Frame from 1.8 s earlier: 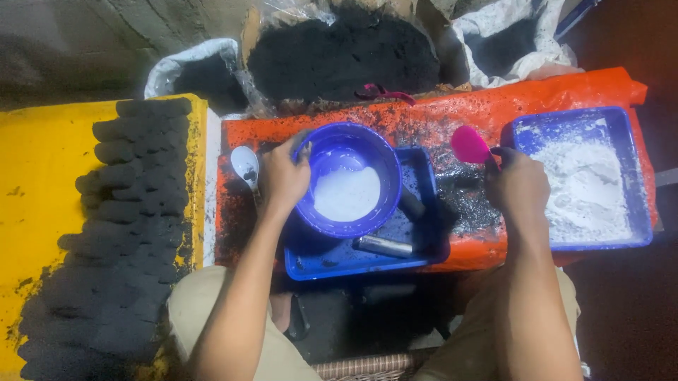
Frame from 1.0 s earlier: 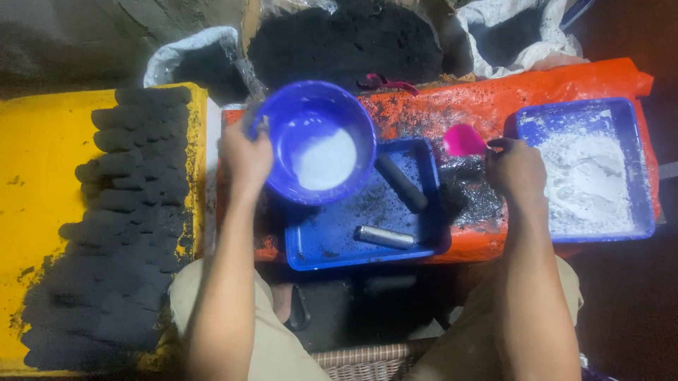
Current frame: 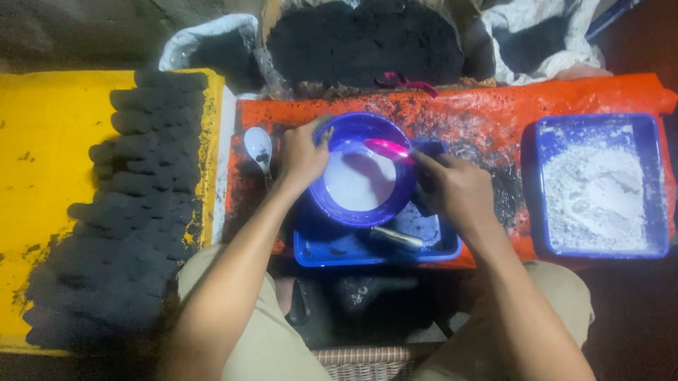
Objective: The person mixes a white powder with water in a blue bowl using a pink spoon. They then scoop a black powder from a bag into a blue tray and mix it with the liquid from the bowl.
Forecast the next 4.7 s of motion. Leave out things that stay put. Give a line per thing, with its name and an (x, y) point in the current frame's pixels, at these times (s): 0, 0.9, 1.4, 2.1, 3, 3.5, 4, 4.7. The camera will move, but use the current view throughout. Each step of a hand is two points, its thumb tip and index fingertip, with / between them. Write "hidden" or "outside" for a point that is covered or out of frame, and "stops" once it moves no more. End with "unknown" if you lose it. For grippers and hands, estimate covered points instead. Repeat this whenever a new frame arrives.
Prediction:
round blue bowl: (362, 169) (387, 169) (458, 147) (495, 146) (491, 155) (494, 148) stops
clean pink ladle: (392, 150) (432, 127) (500, 111) (545, 129) (524, 142) (517, 138) (517, 141) (512, 147)
left hand: (326, 133)/(335, 119) (352, 132)/(356, 120) (373, 131)/(374, 124) (332, 154)/(336, 151) stops
right hand: (421, 185)/(415, 159) (438, 159)/(446, 155) (522, 149)/(516, 160) (546, 163)/(546, 172) (538, 149)/(542, 151) (529, 143)/(536, 145) (540, 148)/(541, 148) (535, 174)/(544, 166)

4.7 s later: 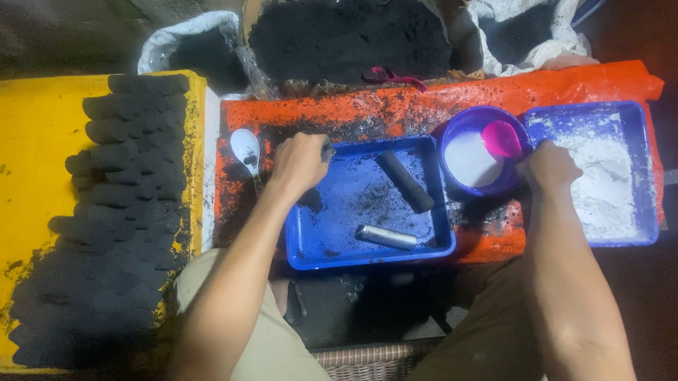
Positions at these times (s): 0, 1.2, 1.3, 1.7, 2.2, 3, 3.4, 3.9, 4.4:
black-stained pink scoop: (392, 78) (384, 62) (393, 51) (403, 45) (366, 47) (384, 37) (369, 44) (378, 28) (382, 54)
left hand: (326, 157)/(327, 152) (336, 181)/(338, 181) (338, 180)/(341, 178) (343, 182)/(348, 173) (343, 179)/(350, 169) (345, 185)/(352, 175) (348, 184)/(353, 174) (343, 181)/(350, 171) (343, 180)/(351, 171)
right hand: (528, 170)/(537, 160) (416, 76)/(415, 85) (431, 61)/(429, 73) (441, 62)/(441, 66) (404, 64)/(404, 67) (416, 48)/(418, 48) (394, 65)/(398, 63) (409, 50)/(412, 45) (411, 71)/(414, 69)

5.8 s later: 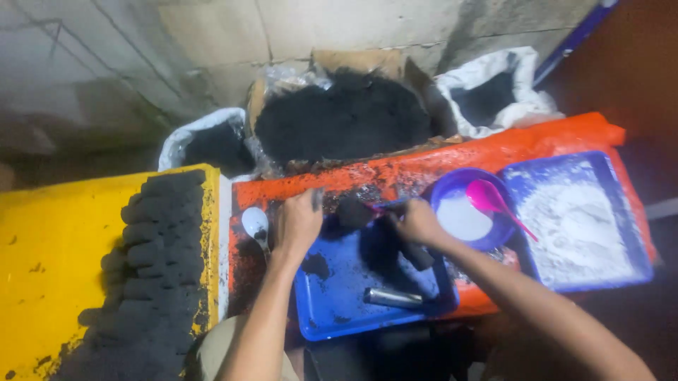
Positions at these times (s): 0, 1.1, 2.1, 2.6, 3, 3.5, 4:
black-stained pink scoop: (362, 210) (396, 233) (409, 217) (405, 202) (423, 128) (415, 108) (392, 112)
left hand: (317, 197)/(318, 200) (375, 273)/(341, 240) (380, 270)/(369, 241) (378, 274)/(358, 233) (374, 267)/(353, 226) (375, 259)/(351, 221) (372, 257)/(350, 223)
right hand: (390, 217)/(391, 217) (422, 259)/(420, 248) (445, 252)/(440, 232) (437, 223)/(435, 218) (448, 138)/(458, 143) (441, 118)/(443, 119) (411, 121)/(414, 124)

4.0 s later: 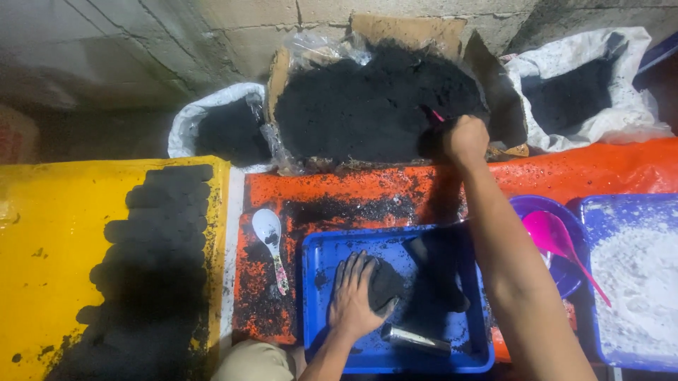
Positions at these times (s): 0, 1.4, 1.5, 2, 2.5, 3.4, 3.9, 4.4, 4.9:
black-stained pink scoop: (435, 115) (351, 131) (351, 131) (374, 143) (405, 270) (440, 179) (460, 97) (385, 101) (348, 110)
left hand: (396, 301)/(372, 257) (388, 313)/(369, 264) (387, 310)/(369, 263) (398, 304)/(363, 258) (396, 318)/(363, 263) (398, 318)/(370, 258) (399, 307)/(370, 258) (395, 312)/(370, 259) (387, 322)/(371, 258)
right hand: (459, 130)/(461, 131) (357, 131)/(362, 138) (361, 136)/(365, 134) (395, 144)/(397, 154) (449, 297)/(446, 281) (476, 197)/(480, 198) (488, 112)/(503, 114) (405, 116)/(409, 115) (369, 119)/(373, 126)

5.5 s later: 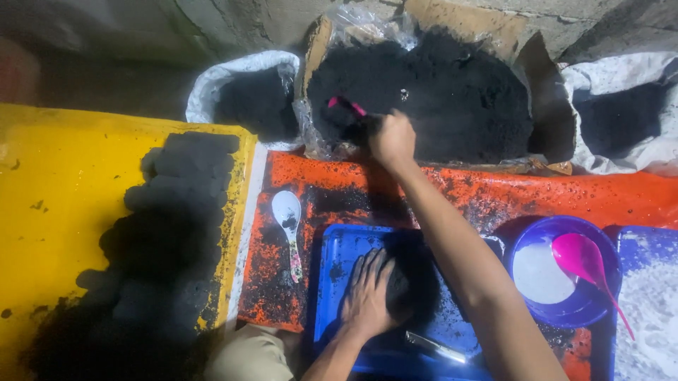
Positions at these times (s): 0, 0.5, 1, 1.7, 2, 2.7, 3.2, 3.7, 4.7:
black-stained pink scoop: (346, 109) (387, 125) (469, 103) (423, 114) (429, 98) (548, 110) (482, 140) (472, 148) (446, 212)
left hand: (404, 314)/(392, 257) (416, 310)/(393, 256) (417, 308)/(393, 256) (415, 310)/(394, 256) (412, 312)/(396, 256) (419, 306)/(396, 254) (418, 306)/(395, 255) (418, 306)/(395, 254) (417, 319)/(393, 256)
right hand: (381, 125)/(373, 129) (422, 129)/(430, 138) (498, 129)/(496, 122) (461, 126)/(456, 129) (456, 117)/(453, 110) (580, 126)/(581, 126) (534, 142)/(541, 146) (468, 156)/(462, 149) (489, 218)/(483, 216)

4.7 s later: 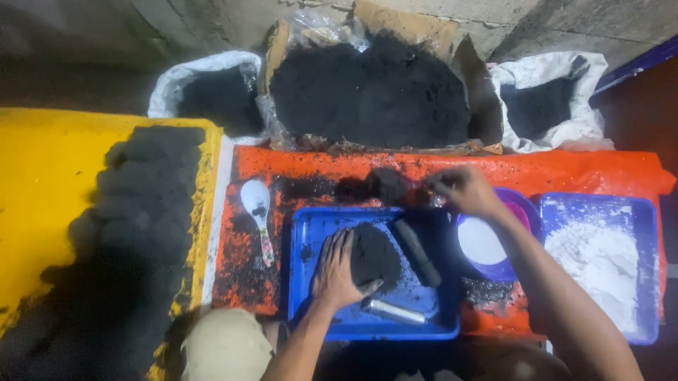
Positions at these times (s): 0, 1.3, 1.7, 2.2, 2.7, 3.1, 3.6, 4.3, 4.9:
black-stained pink scoop: (395, 185) (427, 262) (440, 184) (429, 132) (382, 128) (361, 130) (335, 123) (398, 228) (404, 299)
left hand: (378, 285)/(354, 231) (388, 287)/(381, 249) (387, 289)/(387, 252) (390, 278)/(384, 244) (389, 280)/(379, 243) (376, 290)/(378, 242) (368, 290)/(373, 243) (361, 264)/(349, 235) (382, 305)/(363, 263)
right hand: (429, 187)/(425, 187) (460, 296)/(459, 287) (475, 213)/(476, 211) (465, 143)/(466, 145) (407, 136)/(409, 142) (381, 134)/(384, 133) (364, 125)/(356, 125) (433, 245)/(428, 241) (436, 339)/(427, 323)

